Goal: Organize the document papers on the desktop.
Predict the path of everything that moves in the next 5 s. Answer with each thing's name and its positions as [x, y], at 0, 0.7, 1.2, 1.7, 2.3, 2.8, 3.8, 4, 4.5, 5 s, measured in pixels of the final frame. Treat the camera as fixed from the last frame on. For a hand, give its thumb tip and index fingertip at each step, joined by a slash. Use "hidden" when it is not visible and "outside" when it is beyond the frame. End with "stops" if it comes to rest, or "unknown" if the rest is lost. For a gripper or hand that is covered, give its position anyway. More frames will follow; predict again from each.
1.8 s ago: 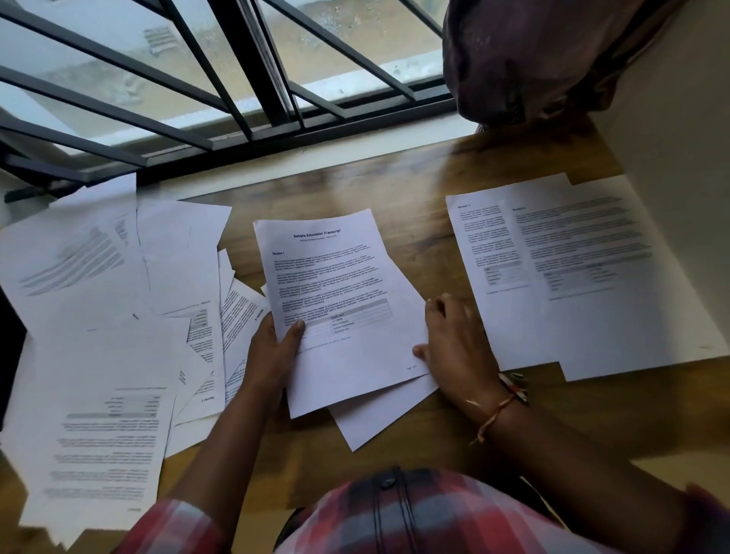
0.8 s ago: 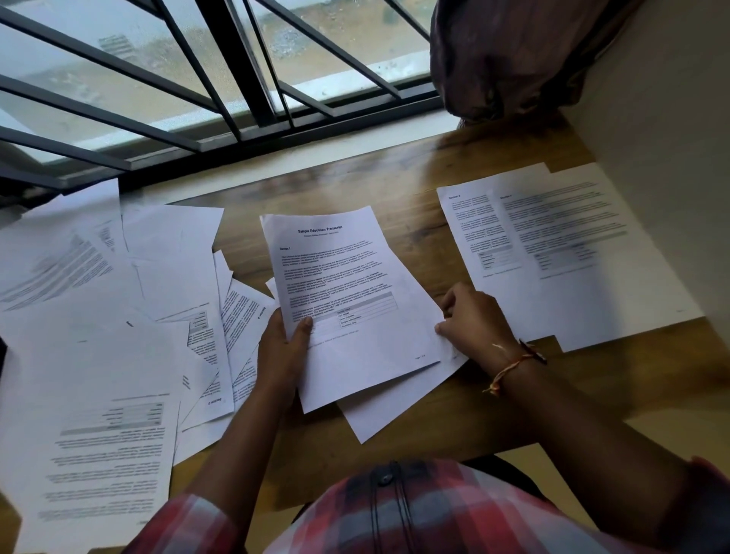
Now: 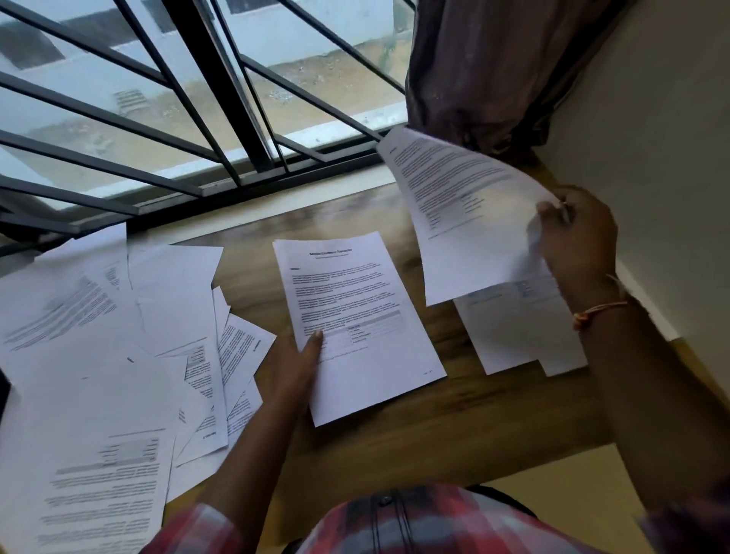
stack of printed title pages: [355, 323] [349, 325] [378, 296] stops
printed Section 2 sheet topping a gathered bundle: [473, 217] [399, 275] [248, 383] [129, 483] [84, 476] [6, 466] [178, 385] [198, 367] [173, 372] [206, 378]
white printed sheet with table: [100, 463] [100, 463] [100, 463] [100, 463] [100, 463] [100, 463] [153, 458] [161, 455] [109, 449] [140, 434]
left hand: [321, 327]/[311, 322] [319, 317]/[299, 305] [192, 402]/[200, 379] [70, 511]/[83, 480] outside/[15, 508] outside [83, 477]/[38, 466] [89, 475]/[45, 461] [27, 419]/[57, 404] [144, 438]/[111, 415]
right hand: [538, 202]/[537, 198] [463, 282]/[456, 273] [314, 367]/[310, 356] [203, 459]/[205, 447] [183, 454]/[178, 442] [134, 432]/[131, 413] [211, 374]/[206, 375] [224, 366]/[222, 362] [201, 349]/[199, 345] [229, 348]/[228, 344]

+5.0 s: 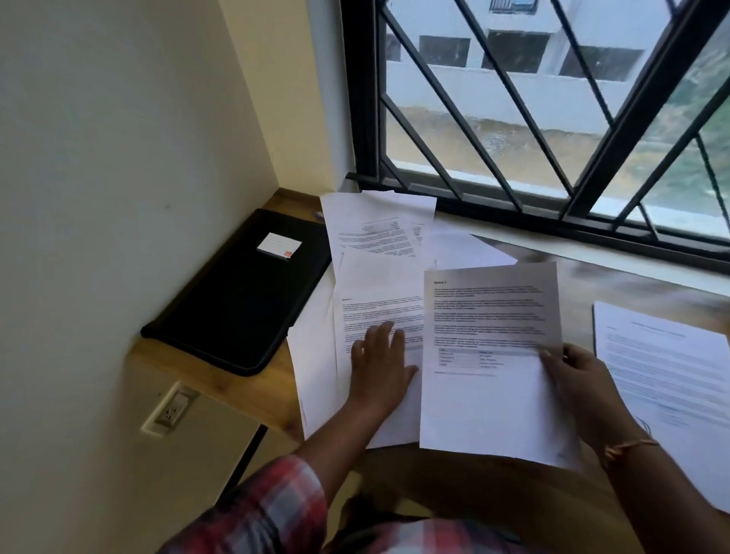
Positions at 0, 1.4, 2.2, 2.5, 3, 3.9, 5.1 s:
printed Section 2 sheet topping a gathered bundle: [496, 360] [447, 311] [437, 294] [433, 298] [441, 330] [514, 336] [499, 385]
white printed sheet with table: [382, 360] [350, 307] [349, 283] [347, 282] hidden hidden hidden
left hand: [414, 370]/[399, 336] [342, 295]/[346, 286] [348, 276]/[359, 270] [346, 277]/[357, 271] [393, 304]/[392, 286] [364, 335]/[342, 319] [381, 348]/[358, 318]
right hand: [543, 351]/[535, 347] [499, 303]/[491, 296] [499, 286]/[491, 278] [496, 289]/[488, 281] [490, 313]/[483, 302] [550, 351]/[543, 345] [550, 384]/[547, 381]

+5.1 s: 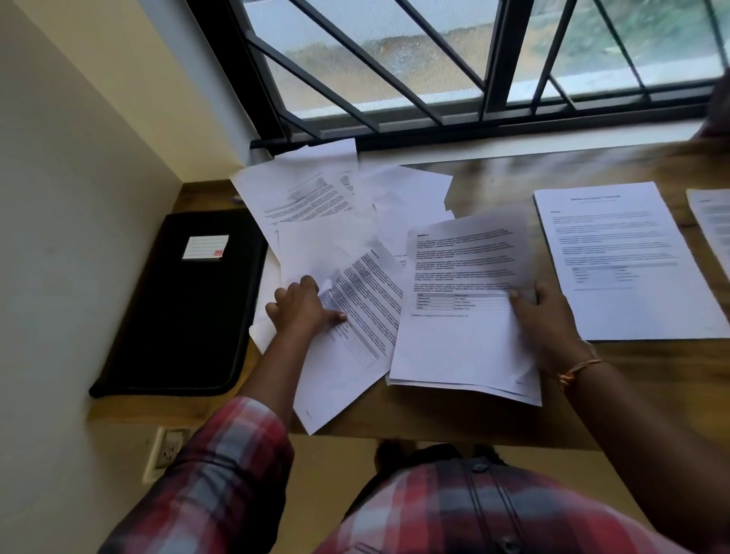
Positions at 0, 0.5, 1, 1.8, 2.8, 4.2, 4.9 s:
printed Section 2 sheet topping a gathered bundle: [468, 306] [437, 287] [424, 304] [390, 286] [453, 240] [438, 264] [426, 272]
white printed sheet with table: [348, 337] [335, 276] [339, 327] hidden hidden hidden hidden
white printed sheet with table: [319, 246] [319, 246] [319, 246] [319, 246] [309, 283] [338, 284] [324, 276]
left hand: [348, 314]/[314, 293] [325, 266]/[329, 255] [332, 310]/[344, 302] [344, 294]/[341, 264] [265, 303]/[260, 303] [330, 300]/[291, 290] [314, 291]/[301, 284]
right hand: [512, 287]/[509, 285] [482, 275]/[473, 272] [458, 283]/[451, 281] [423, 272]/[409, 278] [486, 248]/[482, 235] [472, 264]/[470, 253] [460, 275]/[456, 265]

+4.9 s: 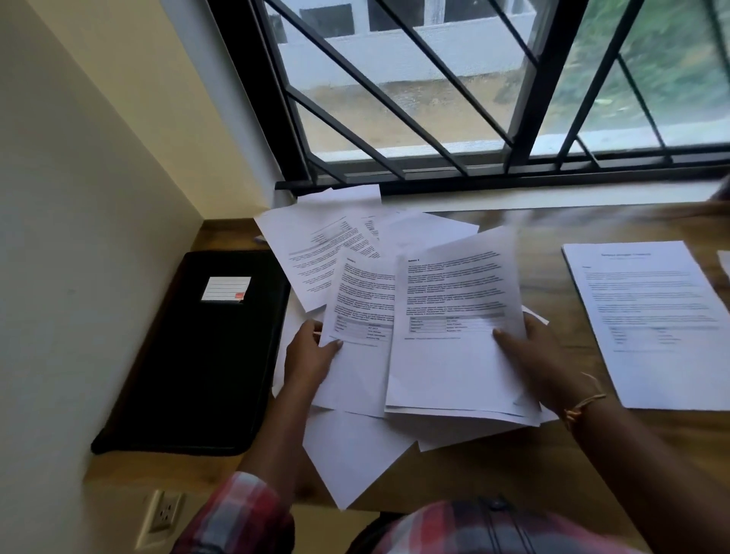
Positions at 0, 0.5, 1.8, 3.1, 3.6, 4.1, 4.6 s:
printed Section 2 sheet topping a gathered bundle: [459, 326] [485, 324] outside [690, 371] [507, 329] [491, 313] [498, 269]
white printed sheet with table: [363, 334] [375, 310] outside outside stops
white printed sheet with table: [348, 440] [348, 440] [348, 440] [348, 440] [353, 388] [343, 370] [345, 303]
left hand: [339, 340]/[326, 332] [370, 333]/[371, 319] outside [600, 351]/[603, 348] [426, 416]/[381, 359] [383, 385]/[381, 378] [294, 306]/[313, 303]
right hand: [495, 330]/[490, 320] [545, 338]/[543, 319] outside [722, 374]/[709, 357] [551, 331]/[541, 319] [534, 318]/[524, 304] [532, 292]/[520, 270]

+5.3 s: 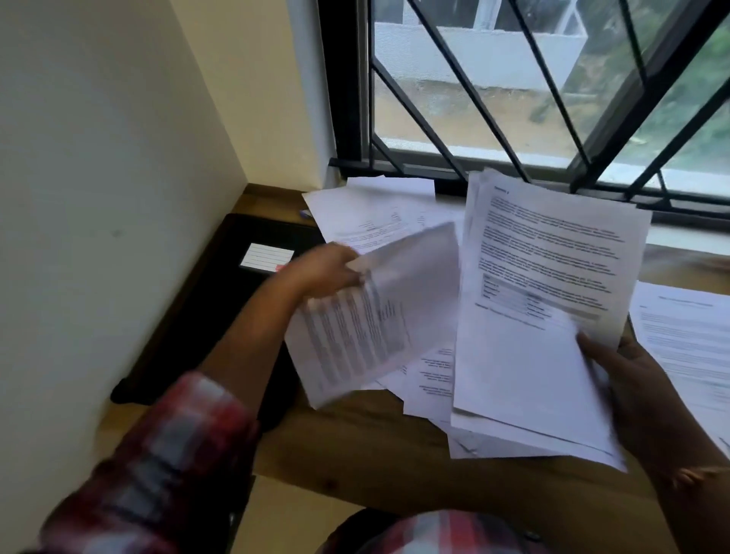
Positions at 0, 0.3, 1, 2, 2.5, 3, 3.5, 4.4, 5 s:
printed Section 2 sheet topping a gathered bundle: [545, 314] [545, 323] [491, 346] [456, 346] [461, 298] [446, 292] [548, 357] [715, 405] [718, 414]
white printed sheet with table: [376, 314] [389, 335] [383, 334] [379, 354] hidden hidden hidden hidden hidden
left hand: [367, 278]/[370, 276] [428, 292]/[436, 296] [379, 342]/[342, 319] [388, 316]/[393, 310] [423, 304]/[407, 283] [429, 311]/[427, 304] [519, 344]/[513, 317] [681, 406]/[677, 381] [690, 406]/[675, 386]
right hand: [581, 338]/[569, 318] [581, 344]/[571, 321] [528, 353]/[525, 342] [499, 332]/[502, 314] [519, 309]/[522, 291] [518, 324]/[516, 311] [611, 376]/[607, 355] outside outside

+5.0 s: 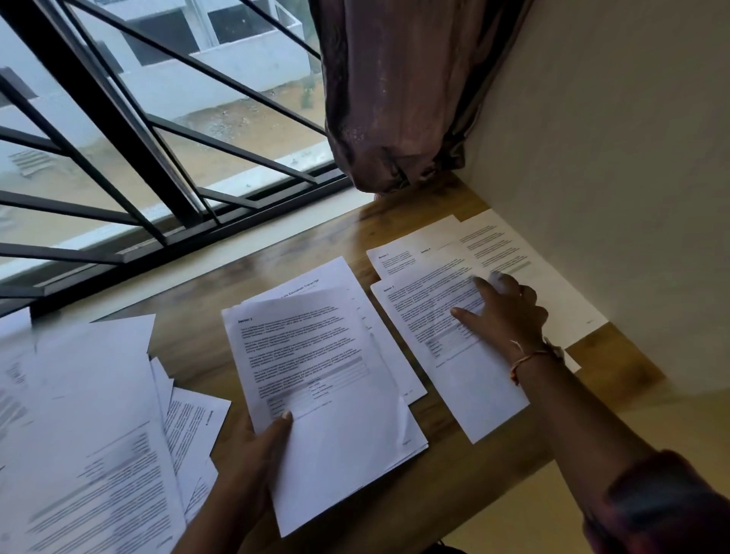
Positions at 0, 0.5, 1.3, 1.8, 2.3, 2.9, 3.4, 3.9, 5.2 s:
stack of printed title pages: [348, 299] [348, 299] [348, 299] [348, 299] [348, 299] [298, 297] [296, 292] [276, 257] [280, 257]
printed Section 2 sheet topping a gathered bundle: [323, 394] [327, 391] [360, 374] [370, 376] [365, 378] [368, 381] [373, 378] [335, 327] [326, 322]
white printed sheet with table: [468, 337] [478, 334] [499, 329] [500, 320] [495, 318] [495, 318] [495, 318] [495, 318] [503, 331]
left hand: [289, 412]/[284, 394] [298, 409]/[296, 394] [327, 388]/[297, 364] [321, 405]/[302, 379] [318, 412]/[299, 388] [279, 371]/[286, 361] [286, 339]/[254, 341] [245, 302]/[225, 302] [402, 276]/[384, 250]
right hand: [453, 310]/[475, 280] [464, 306]/[486, 273] [420, 330]/[414, 305] [426, 327]/[420, 300] [373, 349]/[368, 319] [314, 411]/[311, 362] [314, 408]/[313, 359] [280, 350]/[282, 311] [424, 298]/[442, 275]

